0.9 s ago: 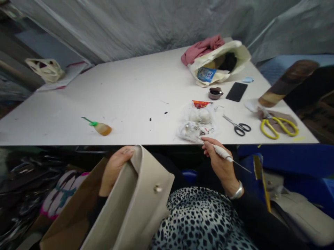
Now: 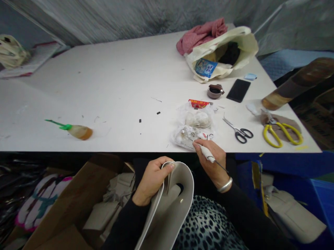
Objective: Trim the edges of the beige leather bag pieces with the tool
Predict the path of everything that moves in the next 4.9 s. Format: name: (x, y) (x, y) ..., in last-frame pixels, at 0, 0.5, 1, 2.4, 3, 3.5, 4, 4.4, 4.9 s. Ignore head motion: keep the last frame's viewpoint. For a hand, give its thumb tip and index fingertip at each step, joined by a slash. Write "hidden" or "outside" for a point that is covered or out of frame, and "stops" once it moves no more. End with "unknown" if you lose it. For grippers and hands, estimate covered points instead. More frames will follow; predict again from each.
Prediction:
beige leather bag: (168, 205) (165, 203) (165, 209) (168, 221) (165, 223) (94, 215) (120, 187) (134, 188) (128, 230)
white wrapped pointed tool: (207, 153) (202, 158) (204, 156) (215, 154) (223, 157) (199, 183) (178, 199) (183, 193) (189, 202)
left hand: (175, 165)/(175, 167) (172, 163)/(172, 166) (174, 166)/(173, 167) (178, 171)/(177, 173) (174, 171)/(173, 171) (16, 211)/(8, 218) (56, 181)/(49, 191) (78, 193)/(75, 199) outside
right hand: (195, 146)/(194, 145) (192, 148)/(192, 146) (193, 149)/(192, 146) (199, 154)/(195, 159) (206, 148)/(202, 143) (180, 176)/(186, 168) (160, 203)/(171, 187) (166, 194)/(174, 182) (162, 202)/(173, 190)

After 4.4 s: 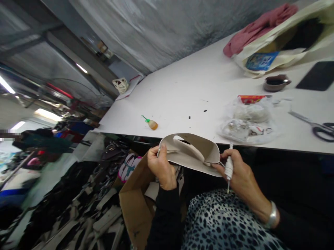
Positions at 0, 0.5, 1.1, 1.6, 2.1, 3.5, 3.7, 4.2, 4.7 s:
beige leather bag: (189, 153) (188, 172) (186, 192) (195, 185) (187, 182) (201, 178) (202, 180) (206, 184) (212, 182)
white wrapped pointed tool: (229, 167) (235, 165) (218, 163) (220, 154) (290, 142) (259, 138) (281, 131) (263, 141) (269, 151)
left hand: (162, 145)/(160, 149) (143, 167)/(142, 180) (198, 164)/(206, 152) (206, 154)/(207, 148) (216, 148)/(213, 150) (226, 153)/(226, 154) (228, 154)/(228, 155) (232, 157)/(232, 158) (231, 156)/(230, 158)
right hand: (213, 164)/(220, 159) (212, 160)/(220, 157) (200, 158)/(206, 157) (208, 146)/(212, 145) (264, 131)/(262, 130) (244, 131)/(244, 132) (253, 130)/(251, 135) (243, 141)/(243, 148) (244, 148)/(242, 154)

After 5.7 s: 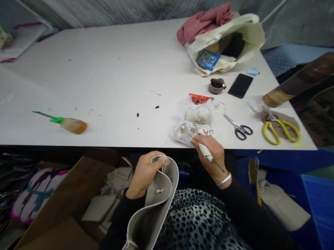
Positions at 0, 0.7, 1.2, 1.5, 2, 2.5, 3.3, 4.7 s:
beige leather bag: (154, 205) (149, 213) (153, 216) (153, 217) (153, 218) (152, 225) outside (123, 195)
white wrapped pointed tool: (205, 151) (207, 150) (202, 154) (200, 152) (204, 173) (211, 193) (211, 200) (184, 196)
left hand: (167, 159)/(165, 160) (168, 162)/(164, 162) (171, 166)/(168, 167) (172, 167)/(169, 168) (173, 166)/(170, 167) (171, 168)/(167, 167) (129, 181)/(125, 180) (75, 193)/(69, 195)
right hand: (193, 143)/(192, 142) (193, 144)/(193, 142) (183, 157)/(182, 161) (182, 156)/(182, 161) (180, 174)/(180, 175) (186, 184)/(181, 181) (190, 184)/(190, 179) (171, 192)/(169, 181)

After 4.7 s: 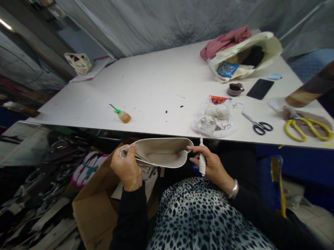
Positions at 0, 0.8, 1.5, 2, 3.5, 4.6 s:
beige leather bag: (159, 153) (159, 155) (160, 155) (163, 154) (178, 185) (188, 182)
white wrapped pointed tool: (202, 162) (188, 160) (185, 155) (185, 158) (181, 155) (183, 150)
left hand: (134, 144)/(129, 146) (131, 144)/(129, 148) (129, 152)/(132, 155) (151, 151)/(147, 156) (161, 153)/(155, 163) (171, 152)/(173, 143)
right hand: (192, 160)/(190, 150) (181, 157)/(179, 156) (182, 154)/(176, 151) (181, 157)/(175, 153) (165, 170)/(167, 144) (172, 143)/(171, 141)

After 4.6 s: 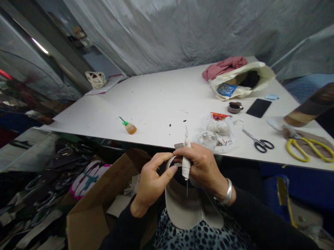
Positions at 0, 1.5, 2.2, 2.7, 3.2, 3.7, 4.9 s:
beige leather bag: (190, 198) (256, 202) (325, 213) (284, 194) (247, 200) (235, 190) (231, 180)
white wrapped pointed tool: (186, 165) outside outside outside outside outside (293, 223)
left hand: (175, 166)/(176, 158) (179, 166)/(182, 168) (256, 211)/(255, 193) (230, 175)/(229, 178) (212, 169)/(215, 171) (202, 165)/(202, 162) (209, 170)/(208, 166)
right hand: (176, 158)/(175, 155) (314, 172)/(322, 185) outside outside outside (276, 227)/(274, 233) (274, 203)/(279, 217)

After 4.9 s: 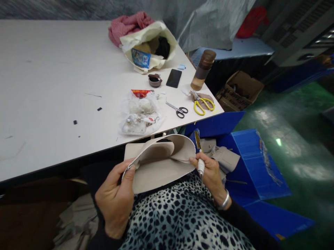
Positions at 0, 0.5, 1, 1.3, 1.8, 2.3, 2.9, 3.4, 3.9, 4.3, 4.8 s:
beige leather bag: (159, 162) (158, 164) (160, 164) (145, 170) outside (119, 194) (117, 182) (114, 186) (111, 191) stops
white wrapped pointed tool: (201, 166) (199, 167) (199, 169) (201, 171) (208, 156) (160, 130) (153, 130) (149, 135) (145, 134) (144, 136) (141, 140)
right hand: (190, 160)/(195, 166) (188, 161)/(193, 165) (187, 165)/(193, 164) (186, 169)/(188, 164) (190, 148)/(185, 137) (144, 127)/(145, 126) (140, 129)/(139, 128) (138, 133)/(136, 129) (128, 140)/(128, 144) (126, 143)/(126, 146) (123, 147)/(123, 148)

